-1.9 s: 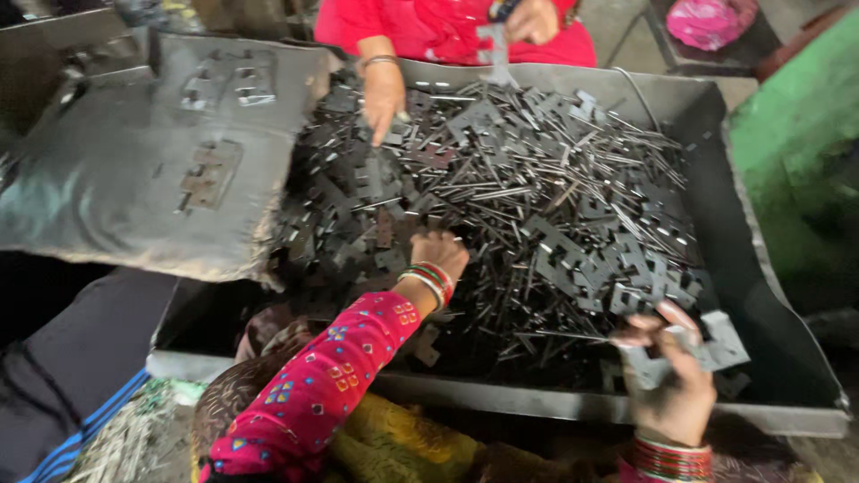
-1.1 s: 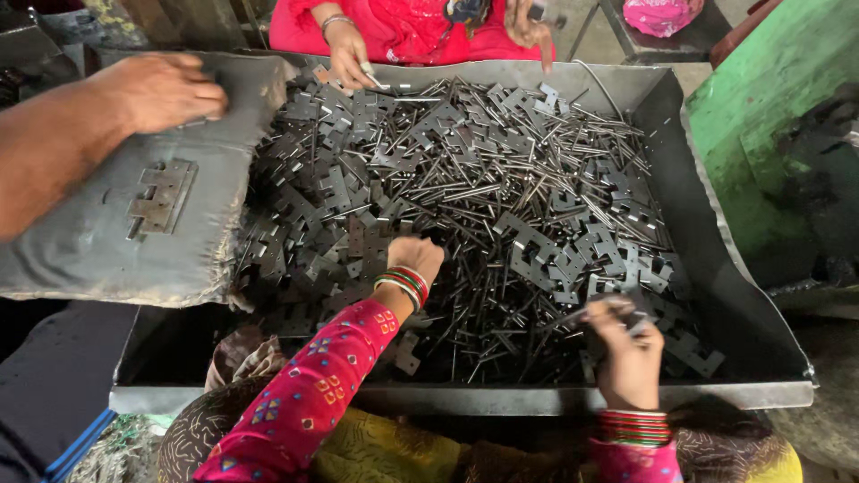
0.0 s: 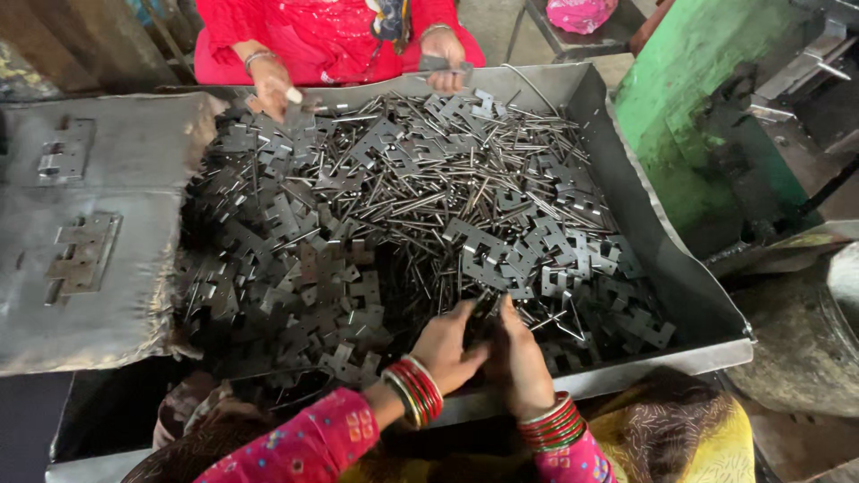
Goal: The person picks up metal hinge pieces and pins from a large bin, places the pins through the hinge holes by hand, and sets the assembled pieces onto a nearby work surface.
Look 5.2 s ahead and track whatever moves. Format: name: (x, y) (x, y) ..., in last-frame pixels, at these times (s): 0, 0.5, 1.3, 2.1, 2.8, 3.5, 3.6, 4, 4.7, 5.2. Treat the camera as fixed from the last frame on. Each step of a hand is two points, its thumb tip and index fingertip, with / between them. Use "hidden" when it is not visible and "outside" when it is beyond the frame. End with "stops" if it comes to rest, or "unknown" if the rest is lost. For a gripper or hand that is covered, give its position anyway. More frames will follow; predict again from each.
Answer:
notched steel hinge leaf: (489, 322) (461, 278) hidden outside stops
notched steel hinge leaf: (475, 319) (445, 277) hidden outside stops
notched steel hinge leaf: hidden hidden hidden (547, 286) (463, 319) (496, 323) (544, 308) (483, 316) (292, 192) (83, 269)
notched steel hinge leaf: hidden hidden hidden hidden (382, 303) (365, 226) (367, 230) (469, 320) (275, 198) (60, 277)
left hand: (487, 343)/(485, 313) (440, 284)/(439, 257) (162, 235)/(144, 211) (343, 239)/(330, 232) (384, 307)/(372, 295) (346, 241)/(350, 216) (355, 240)/(368, 217) (478, 349)/(464, 312) (285, 218)/(286, 208) (165, 218)/(120, 206)
right hand: (505, 301)/(480, 306) (557, 323)/(571, 313) (512, 310)/(516, 304) (577, 299)/(579, 282) (452, 335)/(473, 321) (469, 340)/(481, 329) (503, 318)/(511, 316) (491, 312)/(471, 306) (565, 307)/(578, 290) (543, 290)/(561, 281)

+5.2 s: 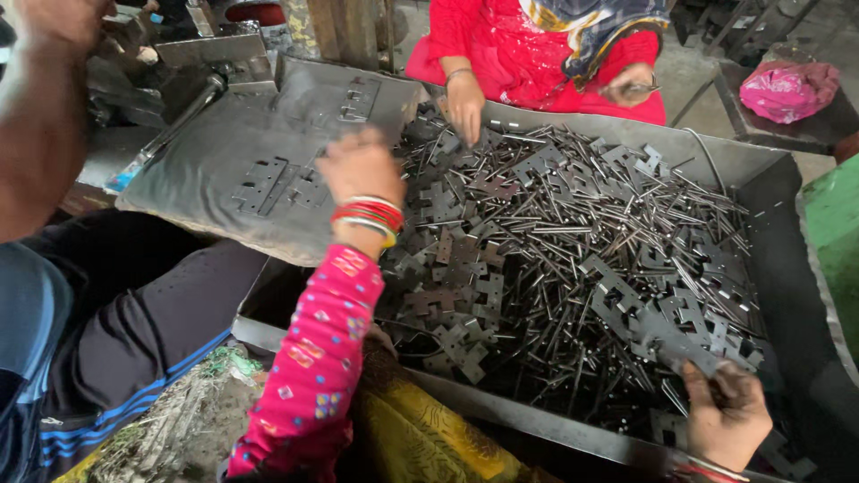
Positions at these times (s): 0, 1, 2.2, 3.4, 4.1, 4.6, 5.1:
notched steel hinge leaf: (317, 185) (350, 175) (350, 175) (350, 175) (350, 175) (350, 175) hidden
notched steel hinge leaf: (682, 346) (586, 365) (664, 382) (683, 397) (576, 374) (710, 387) (620, 358)
notched steel hinge leaf: hidden hidden hidden hidden hidden (537, 241) (600, 359)
left hand: (389, 169)/(367, 149) (502, 350)/(499, 340) (538, 284)/(545, 265) (490, 342)/(491, 330) (486, 331)/(490, 321) (528, 237)/(526, 213) (610, 384)/(608, 349)
right hand: (689, 366)/(716, 366) (581, 362)/(603, 362) (647, 378)/(666, 372) (698, 386)/(688, 383) (584, 403)/(587, 377) (673, 371)/(680, 365) (649, 344)/(612, 331)

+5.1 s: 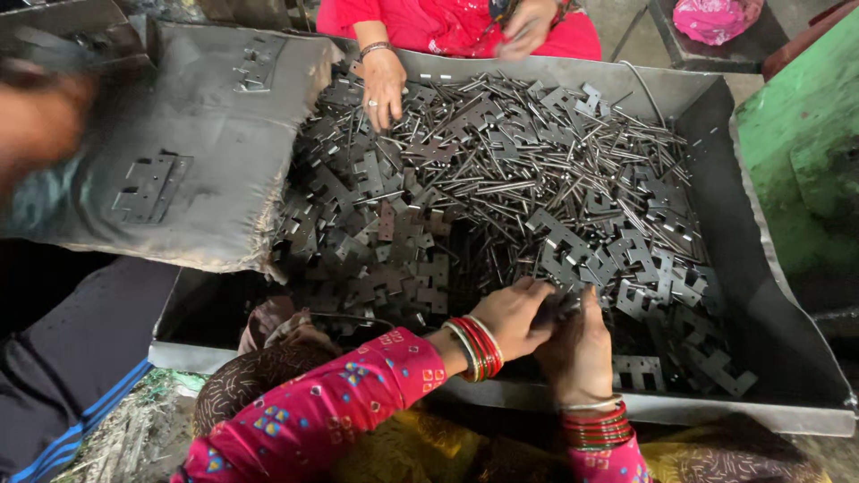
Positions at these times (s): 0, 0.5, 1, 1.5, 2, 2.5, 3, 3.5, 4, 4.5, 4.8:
notched steel hinge leaf: (566, 303) (524, 297) (514, 352) (329, 75) (214, 136) stops
notched steel hinge leaf: (548, 309) (516, 282) (506, 341) (369, 252) (198, 141) stops
thin steel hinge pin: (569, 309) hidden hidden hidden (173, 162) stops
notched steel hinge leaf: hidden hidden (557, 303) (560, 311) (560, 311) (675, 325) (492, 314) (617, 331) (532, 262) (418, 128) (327, 106)
notched steel hinge leaf: hidden hidden hidden hidden hidden hidden (473, 248) (514, 252) (518, 257) (404, 127) (314, 106)
notched steel hinge leaf: hidden hidden hidden hidden hidden hidden hidden hidden hidden (636, 317) (615, 296)
left hand: (558, 332)/(554, 298) (513, 274)/(521, 269) (506, 354)/(523, 333) (330, 121)/(342, 74) (284, 121)/(276, 107) (463, 345)/(464, 328) (483, 248)/(467, 240) (517, 231)/(517, 239) (514, 271)/(516, 255) (395, 153)/(394, 136) (339, 132)/(340, 109)
right hand: (591, 287)/(555, 279) (570, 311)/(585, 304) (562, 316)/(578, 307) (566, 313)/(581, 300) (568, 311)/(584, 296) (693, 324)/(670, 294) (488, 325)/(498, 313) (637, 308)/(616, 300) (579, 331)/(601, 315) (619, 328)/(633, 311) (672, 315)/(662, 301)

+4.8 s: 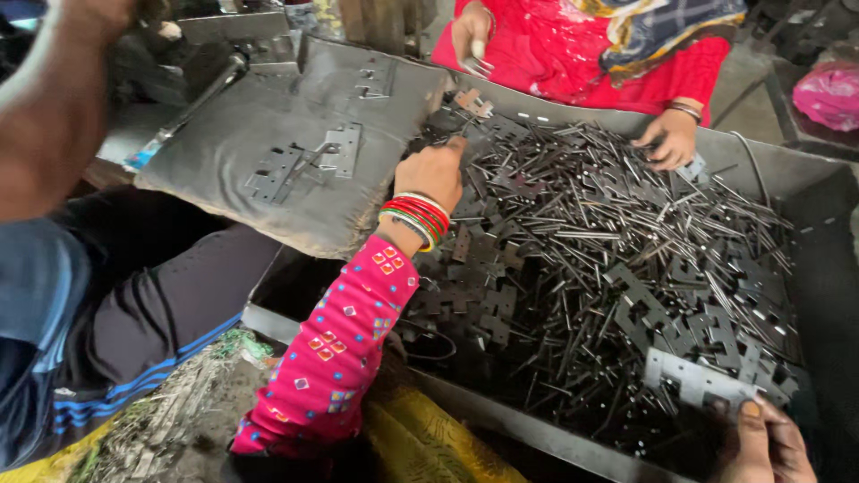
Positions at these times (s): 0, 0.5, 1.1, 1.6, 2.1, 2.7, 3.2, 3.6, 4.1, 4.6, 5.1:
notched steel hinge leaf: (450, 141) (464, 143) (421, 128) (348, 162) stops
notched steel hinge leaf: (438, 140) (454, 141) (384, 149) (334, 155) (334, 155) (334, 155) (334, 155) (334, 155) (334, 155) (334, 155) hidden
notched steel hinge leaf: (698, 384) (665, 380) (630, 376) (642, 390) (707, 424) (656, 410) (677, 422) (683, 413) (645, 370) (420, 132) (336, 123)
notched steel hinge leaf: hidden hidden hidden hidden hidden hidden hidden (567, 272) (626, 341) (406, 131) (319, 121)
left hand: (453, 165)/(459, 145) (467, 174)/(476, 154) (415, 141)/(421, 142) (464, 165)/(441, 135) (520, 307)/(515, 306) (517, 293)/(515, 276) (525, 327)/(513, 310) (550, 264)/(556, 253) (596, 355)/(597, 339) (410, 142)/(409, 147) (348, 122)/(326, 102)
right hand: (767, 423)/(755, 404) (770, 368)/(762, 368) (611, 384)/(633, 385) (625, 399)/(648, 389) (670, 397)/(682, 407) (630, 397)/(623, 378) (645, 400)/(640, 382) (652, 397)/(642, 377) (624, 389)/(631, 361) (670, 372)/(683, 361) (716, 394)/(719, 393)

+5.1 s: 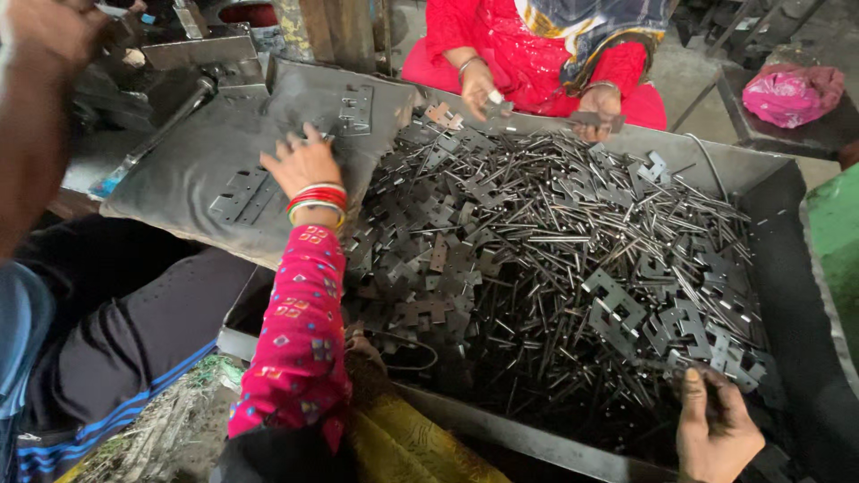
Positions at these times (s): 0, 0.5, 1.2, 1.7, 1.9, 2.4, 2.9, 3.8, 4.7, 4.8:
notched steel hinge leaf: (314, 138) (327, 149) (347, 167) (347, 167) hidden hidden hidden hidden hidden hidden
notched steel hinge leaf: (298, 137) (312, 147) (332, 162) (332, 162) hidden hidden hidden hidden hidden hidden
notched steel hinge leaf: (691, 372) (789, 370) (570, 336) (736, 389) (657, 386) (492, 183) (322, 173) stops
notched steel hinge leaf: hidden hidden hidden (518, 247) (580, 283) (477, 181) (305, 169) stops
thin steel hinge pin: hidden hidden hidden (685, 372) (645, 375) hidden hidden hidden hidden hidden
notched steel hinge leaf: hidden hidden hidden hidden hidden (612, 326) (618, 337) (619, 369) (620, 382) (616, 360)
notched steel hinge leaf: hidden hidden hidden hidden hidden hidden hidden hidden (604, 329) (603, 355)
left hand: (326, 138)/(304, 120) (496, 274)/(491, 270) (458, 263)/(454, 259) (516, 246)/(510, 241) (576, 280)/(577, 275) (487, 202)/(477, 204) (415, 148)/(412, 135) (468, 265)/(465, 267) (611, 354)/(598, 332) (599, 382)/(607, 336)
right hand: (693, 379)/(696, 378) (762, 417)/(764, 398) (569, 359)/(582, 337) (746, 368)/(738, 368) (672, 356)/(662, 347) (598, 329)/(613, 316) (603, 338)/(619, 326) (606, 371)/(616, 357) (644, 355)/(626, 346) (634, 348)/(609, 340)

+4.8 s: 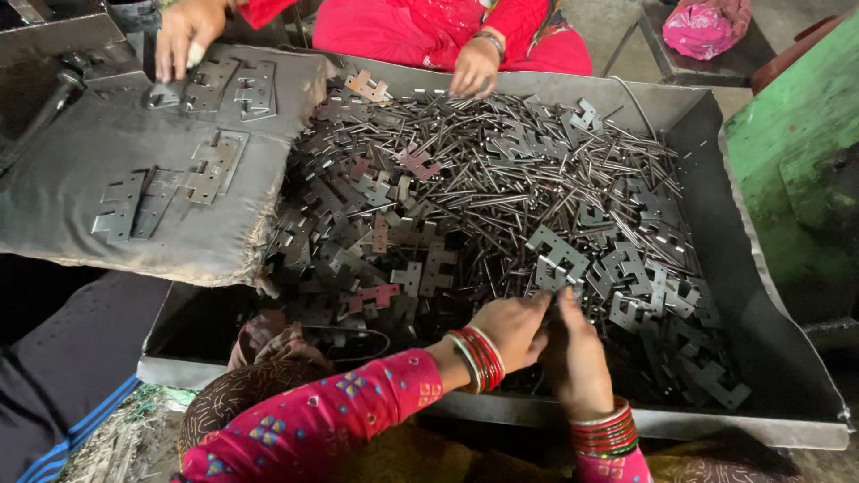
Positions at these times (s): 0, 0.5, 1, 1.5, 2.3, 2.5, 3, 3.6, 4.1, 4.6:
notched steel hinge leaf: (557, 311) (532, 256) (313, 79) (204, 138) (196, 154) (196, 154) (196, 154) (196, 154) hidden hidden
notched steel hinge leaf: (545, 309) (520, 246) (302, 81) (182, 139) (173, 154) (173, 154) (173, 154) (173, 154) hidden hidden
notched steel hinge leaf: hidden hidden (589, 303) (580, 308) (632, 318) (557, 309) (532, 302) (529, 312) (535, 316) (626, 313)
notched steel hinge leaf: hidden hidden hidden hidden hidden hidden (497, 230) (509, 242) (508, 243) (530, 259)
left hand: (544, 335)/(546, 290) (512, 263)/(522, 250) (311, 117)/(316, 121) (184, 131)/(183, 128) (445, 265)/(438, 264) (446, 266)/(430, 251) (499, 233)/(482, 222) (514, 240)/(500, 230) (511, 243)/(502, 238) (533, 249)/(530, 246)
right hand: (571, 297)/(549, 292) (540, 285)/(551, 272) (590, 294)/(589, 293) (580, 300)/(582, 295) (634, 308)/(617, 297) (543, 313)/(553, 300) (536, 314)/(530, 295) (539, 324)/(532, 305) (546, 338)/(538, 313) (635, 288)/(622, 284)

